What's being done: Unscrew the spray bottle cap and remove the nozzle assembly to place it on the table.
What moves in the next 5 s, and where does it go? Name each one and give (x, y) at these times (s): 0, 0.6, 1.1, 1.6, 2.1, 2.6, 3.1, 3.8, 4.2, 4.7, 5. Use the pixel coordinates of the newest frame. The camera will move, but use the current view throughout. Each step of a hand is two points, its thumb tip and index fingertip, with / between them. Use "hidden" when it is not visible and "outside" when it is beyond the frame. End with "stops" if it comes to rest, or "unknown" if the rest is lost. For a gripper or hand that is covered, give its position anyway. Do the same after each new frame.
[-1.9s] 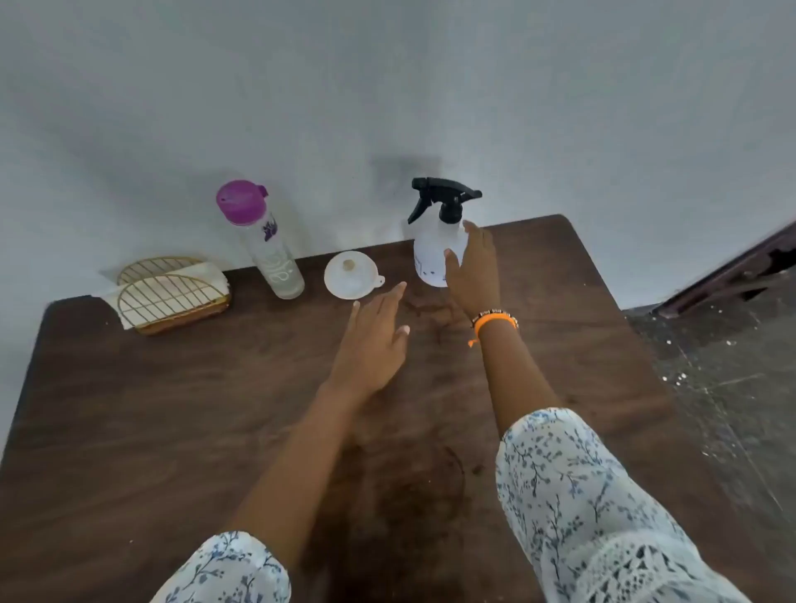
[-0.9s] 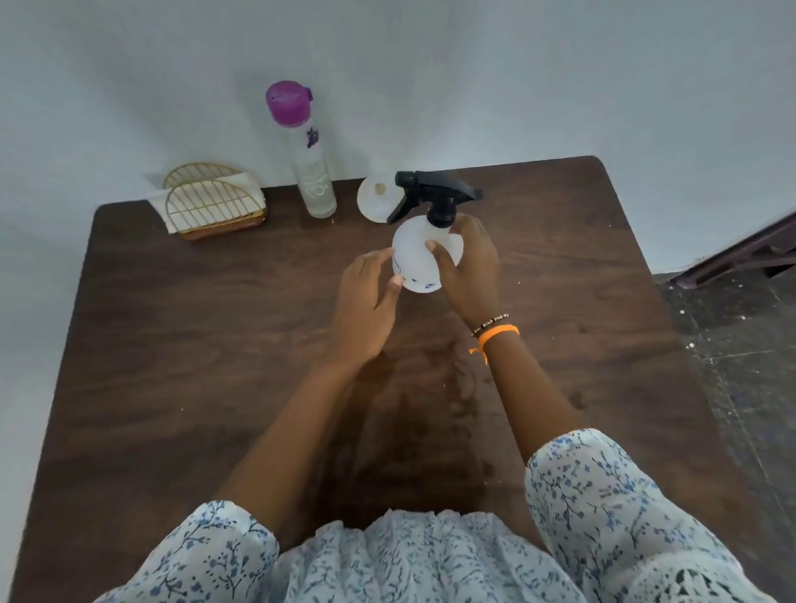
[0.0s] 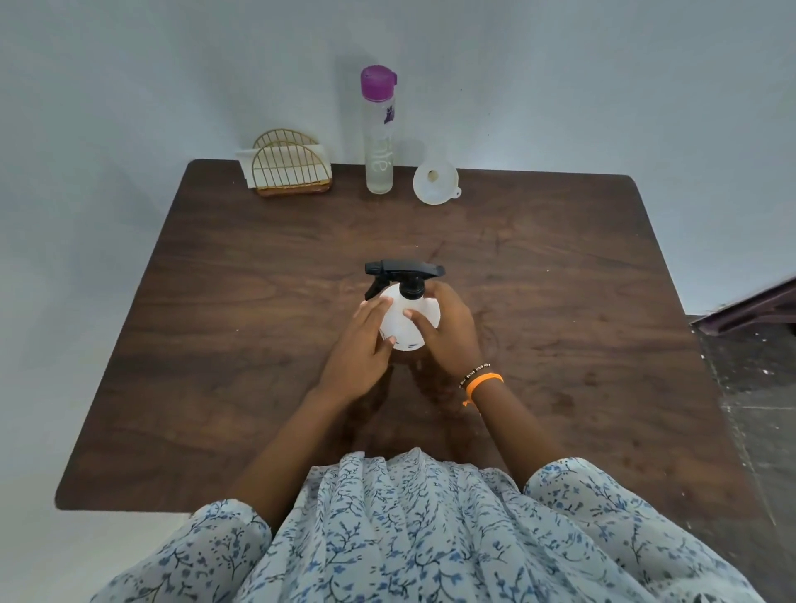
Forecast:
black spray nozzle with tube: (405, 274) (405, 273) (411, 282) (409, 282) (418, 280) (422, 277) (451, 271) (504, 222) (559, 176) (577, 209) (532, 259)
left hand: (389, 335)/(387, 296) (422, 314)/(412, 289) (423, 314)/(408, 281) (421, 315)/(405, 278) stops
right hand: (407, 308)/(417, 291) (398, 291)/(412, 272) (408, 295)/(402, 278) (403, 298)/(415, 276) (437, 311)/(418, 271) (405, 296)/(420, 269) (420, 295)/(427, 270) (468, 236)/(475, 219) (520, 187)/(524, 179) (557, 205)/(549, 205) (509, 258)/(508, 262)

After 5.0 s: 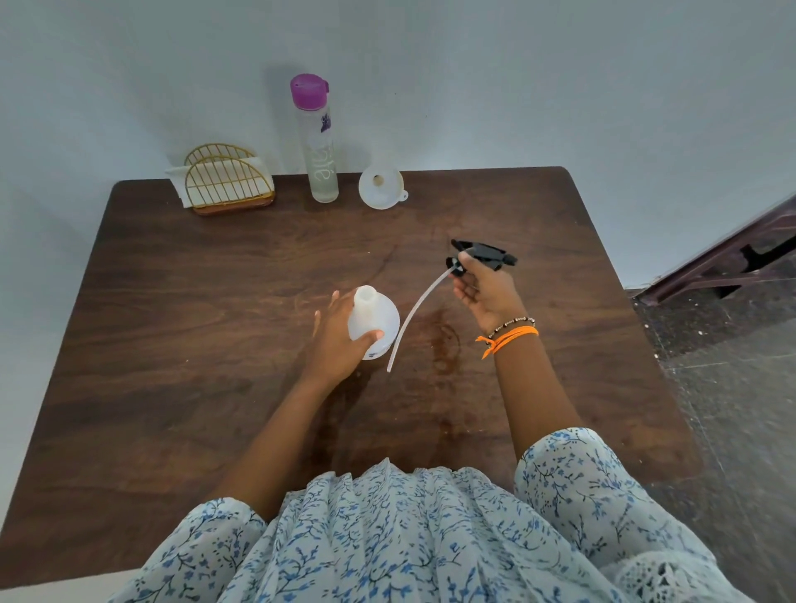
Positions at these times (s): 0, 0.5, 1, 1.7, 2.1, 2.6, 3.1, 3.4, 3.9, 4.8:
black spray nozzle with tube: (480, 256) (441, 280) (430, 285) stops
white plastic funnel: (381, 187) (381, 187) (381, 187) (381, 187) (381, 187) (371, 192) (377, 210) (387, 219) (380, 248) (369, 272)
left hand: (378, 326)/(356, 289) (378, 327)/(357, 288) (380, 328)/(358, 287) (344, 322)/(355, 275) (355, 239)/(364, 227) (357, 218)/(366, 207) (332, 242)/(341, 232) (329, 275)/(339, 258) (367, 306)/(366, 279) (376, 297)/(365, 277)
right hand: (459, 257)/(458, 261) (424, 287)/(431, 291) (418, 293)/(445, 296) (420, 251)/(435, 252) (403, 200)/(402, 191) (391, 196)/(390, 190) (396, 201)/(390, 205) (406, 212)/(399, 216) (403, 237)/(395, 246) (392, 255)/(390, 260)

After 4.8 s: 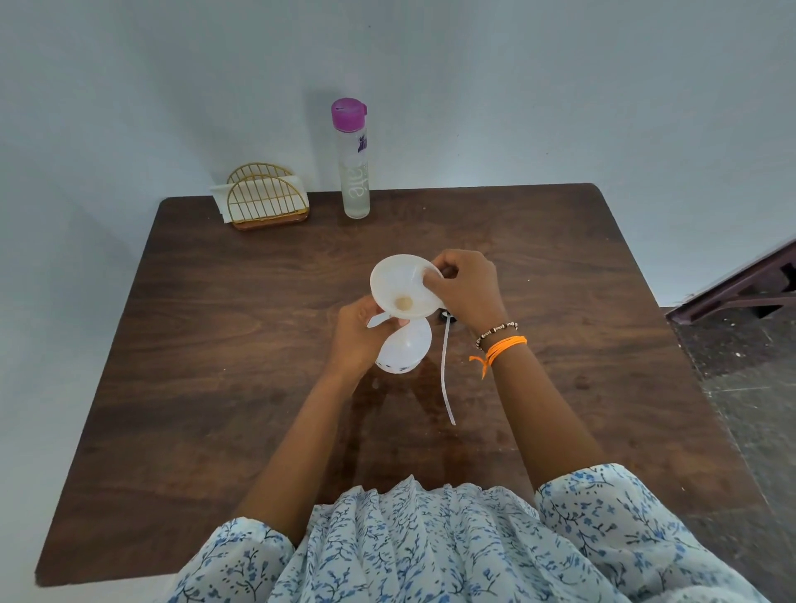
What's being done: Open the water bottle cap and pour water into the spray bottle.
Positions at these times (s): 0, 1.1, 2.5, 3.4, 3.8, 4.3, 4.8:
clear water bottle: (354, 174) (354, 174) (367, 182) outside outside outside outside
purple bottle cap: (348, 114) (348, 114) (361, 124) outside outside outside outside
left hand: (411, 312)/(400, 292) (377, 305)/(380, 289) (345, 227)/(345, 208) (453, 65)/outside (469, 20)/outside (471, 27)/outside (453, 36)/outside
right hand: (428, 270)/(426, 276) (443, 232)/(426, 251) (360, 194)/(373, 180) outside outside unknown

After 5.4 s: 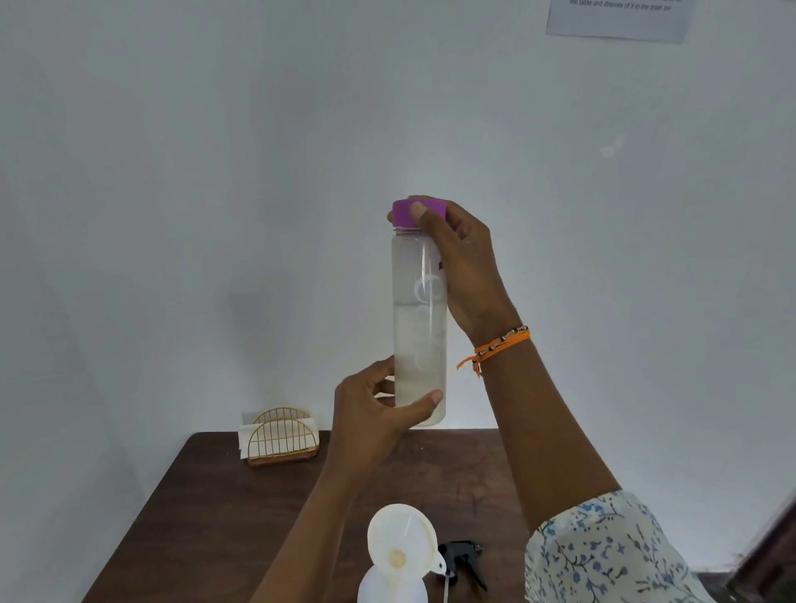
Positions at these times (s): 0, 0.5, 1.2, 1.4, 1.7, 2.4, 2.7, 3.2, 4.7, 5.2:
clear water bottle: (419, 326) (418, 329) (407, 323) (411, 322) (409, 322) (410, 320) (411, 321) (407, 322) (406, 320) (404, 334)
purple bottle cap: (419, 213) (431, 224) (419, 219) (430, 219) (421, 221) (428, 218) (422, 218) (420, 220) (422, 209) (461, 281)
left hand: (436, 394)/(411, 359) (432, 394)/(396, 352) (421, 389)/(385, 348) (423, 389)/(385, 347) (422, 389)/(384, 348) (423, 386)/(386, 344) (424, 388)/(387, 345) (421, 389)/(383, 347) (422, 393)/(385, 348) (423, 408)/(385, 360)
right hand: (410, 209)/(406, 206) (402, 211)/(439, 192) (432, 216)/(446, 193) (405, 205)/(448, 188) (426, 212)/(453, 189) (395, 212)/(455, 185) (418, 200)/(445, 186) (406, 207)/(434, 188) (418, 209)/(417, 189) (469, 266)/(466, 250)

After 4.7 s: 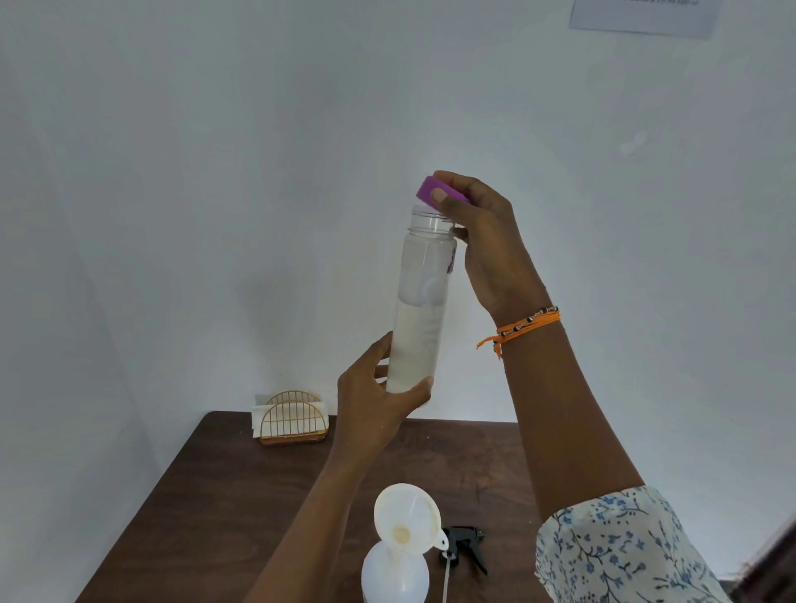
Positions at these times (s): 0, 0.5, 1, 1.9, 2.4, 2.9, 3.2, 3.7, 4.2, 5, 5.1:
clear water bottle: (420, 305) (417, 318) (420, 351) (410, 371) (412, 378) (431, 379) (449, 408) (466, 486) (481, 523) (491, 519) (493, 521)
purple bottle cap: (442, 194) (476, 265) (466, 397) outside stops
left hand: (433, 375)/(399, 331) (433, 389)/(398, 343) (436, 417)/(404, 371) (428, 438)/(397, 394) (430, 438)/(403, 395) (437, 437)/(417, 393) (435, 478)/(408, 417) (432, 567)/(386, 470) (426, 544)/(386, 477) stops
right hand: (437, 195)/(436, 177) (484, 253)/(482, 238) (458, 395)/(469, 400) outside/(471, 589) (450, 393)/(459, 380) (410, 368)/(442, 336) (426, 401)/(457, 366) (434, 498)/(453, 447) (439, 535)/(450, 474) (447, 534)/(447, 476) (450, 534)/(447, 475)

